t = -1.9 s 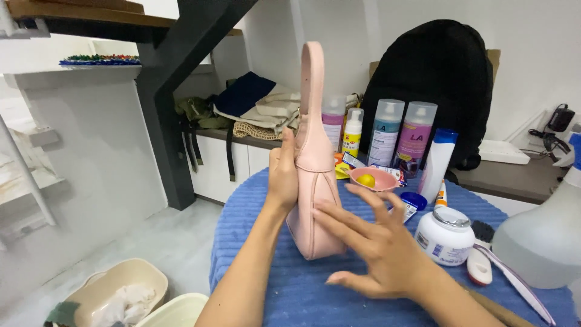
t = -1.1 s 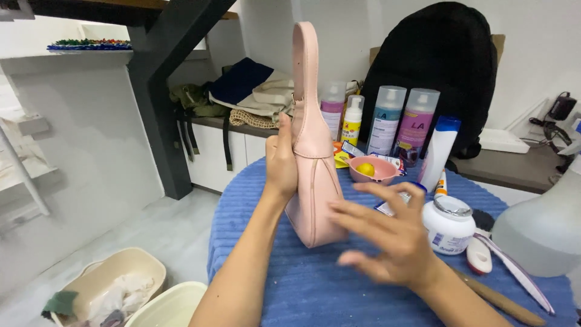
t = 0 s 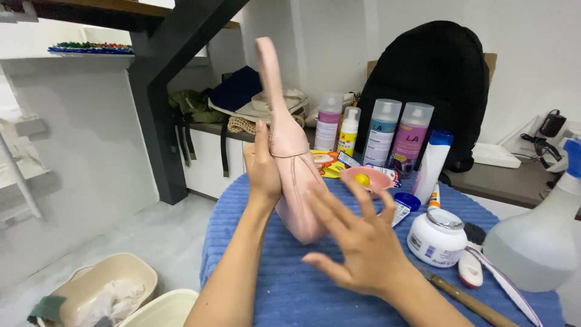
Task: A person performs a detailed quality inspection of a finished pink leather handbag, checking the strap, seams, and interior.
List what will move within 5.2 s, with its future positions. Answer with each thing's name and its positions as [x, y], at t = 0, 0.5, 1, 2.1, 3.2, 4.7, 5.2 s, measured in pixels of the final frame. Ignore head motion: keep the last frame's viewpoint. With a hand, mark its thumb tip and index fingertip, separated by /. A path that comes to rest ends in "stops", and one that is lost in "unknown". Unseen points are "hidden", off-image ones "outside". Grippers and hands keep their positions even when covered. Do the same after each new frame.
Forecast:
pink leather handbag: [298, 180] [313, 190] [313, 187] [308, 183] [318, 189] [298, 175] [306, 178]
left hand: [261, 123]/[262, 158] [294, 133]/[290, 168] [288, 129]/[304, 156] [273, 131]/[271, 109] [284, 134]/[307, 133] [237, 130]/[264, 141] [256, 130]/[282, 135]
right hand: [303, 257]/[305, 195] [309, 240]/[322, 175] [305, 257]/[305, 198] [317, 270]/[315, 207] [367, 205]/[360, 195] [367, 212]/[377, 182] [309, 248]/[331, 188]

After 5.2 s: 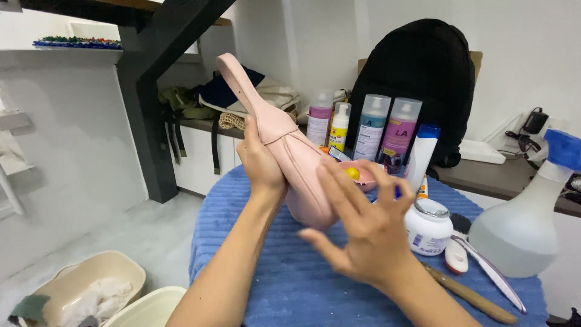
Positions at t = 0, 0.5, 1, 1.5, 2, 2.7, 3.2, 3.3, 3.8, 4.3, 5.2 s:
pink leather handbag: [298, 166] [312, 171] [315, 174] [302, 172] [297, 171] [302, 164] [322, 167] [323, 168] [313, 166] [314, 166] [321, 166]
left hand: [247, 117]/[273, 123] [273, 117]/[277, 155] [273, 118]/[289, 153] [261, 118]/[266, 154] [253, 117]/[260, 152] [250, 114]/[260, 146] [309, 91]/[321, 113] [314, 90]/[325, 115] [293, 101]/[315, 114] [273, 109]/[290, 116] [272, 119]/[292, 125]
right hand: [300, 231]/[321, 171] [284, 249]/[296, 187] [317, 224]/[332, 163] [300, 249]/[315, 188] [293, 239]/[308, 190] [424, 184]/[440, 208] [403, 208]/[452, 228] [402, 206]/[453, 225] [403, 198]/[430, 198] [371, 131]/[367, 122] [307, 172]/[326, 120]

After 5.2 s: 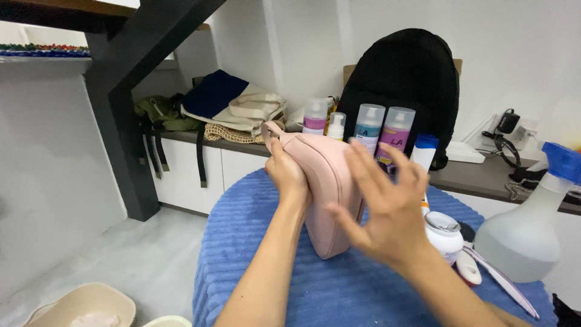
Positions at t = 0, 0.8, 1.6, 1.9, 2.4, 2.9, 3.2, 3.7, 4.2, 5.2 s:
pink leather handbag: [329, 186] [338, 195] [341, 194] [340, 193] [336, 192] [332, 192] [322, 190] [331, 191] [326, 189] [319, 188]
left hand: [275, 141]/[296, 145] [293, 136]/[302, 160] [297, 134]/[303, 143] [295, 134]/[299, 143] [290, 132]/[298, 140] [288, 135]/[302, 134] [289, 130]/[295, 135] [285, 137]/[300, 139] [281, 137]/[298, 142] [269, 140]/[284, 141]
right hand: [329, 204]/[347, 149] [328, 215]/[339, 161] [401, 243]/[372, 167] [429, 244]/[417, 176] [365, 257]/[362, 173] [412, 156]/[381, 149] [371, 241]/[351, 216] [392, 176]/[387, 160] [322, 232]/[338, 170] [325, 231]/[346, 166]

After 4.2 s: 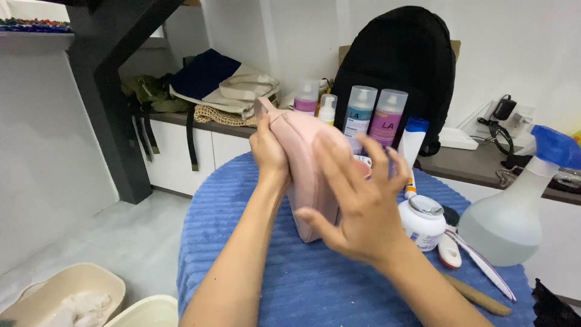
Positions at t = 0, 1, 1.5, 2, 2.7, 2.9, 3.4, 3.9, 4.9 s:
left hand: [265, 117]/[284, 122] [253, 120]/[270, 121] [253, 120]/[278, 136] [255, 119]/[271, 124] [259, 116]/[275, 123] [277, 108]/[297, 131] [267, 116]/[285, 130] [259, 119]/[256, 120] [263, 119]/[271, 130]
right hand: [298, 211]/[316, 149] [303, 211]/[326, 145] [293, 207]/[321, 138] [296, 210]/[325, 141] [274, 211]/[302, 135] [294, 188]/[324, 124] [299, 202]/[344, 137] [295, 211]/[317, 148] [359, 184]/[352, 174]

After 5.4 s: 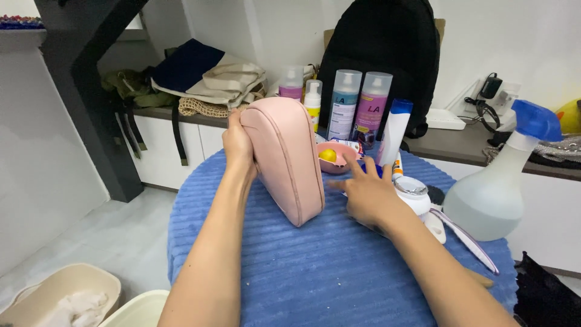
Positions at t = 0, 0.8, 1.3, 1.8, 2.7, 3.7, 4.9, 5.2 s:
pink leather handbag: [284, 160] [283, 159] [289, 161] [283, 159] [280, 162] [289, 159] [289, 165] [297, 165]
left hand: [240, 106]/[252, 118] [240, 109]/[255, 115] [241, 107]/[244, 109] [237, 112]/[257, 121] [239, 110]/[250, 128] [246, 107]/[253, 119] [245, 108]/[256, 127] [255, 103]/[261, 120]
right hand: [356, 199]/[332, 190] [285, 194]/[294, 136] [287, 201]/[303, 137] [277, 202]/[286, 140] [282, 203]/[279, 166] [273, 200]/[300, 135] [309, 167]/[309, 155] [336, 143]/[339, 122]

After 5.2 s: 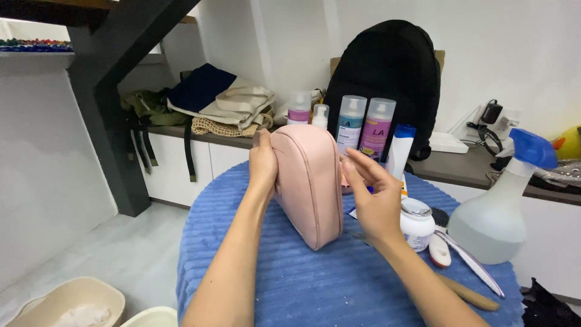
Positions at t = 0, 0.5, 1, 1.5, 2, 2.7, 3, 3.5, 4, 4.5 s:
pink leather handbag: [306, 184] [301, 180] [318, 184] [313, 186] [323, 185] [311, 186] [317, 184] [335, 178] [344, 179] [355, 169]
left hand: [270, 128]/[273, 142] [265, 135]/[268, 150] [283, 117]/[292, 137] [271, 128]/[277, 140] [285, 123]/[301, 145] [273, 131]/[281, 148] [276, 128]/[281, 141] [331, 147]/[325, 129] [389, 212]/[368, 146] [369, 241]/[412, 148]
right hand: [343, 165]/[346, 147] [321, 197]/[328, 154] [335, 170]/[336, 156] [350, 168]/[345, 146] [375, 152]/[362, 172] [318, 184]/[319, 170] [359, 170]/[339, 173] [372, 160]/[358, 160] [383, 167]/[384, 158] [409, 165]/[421, 157]

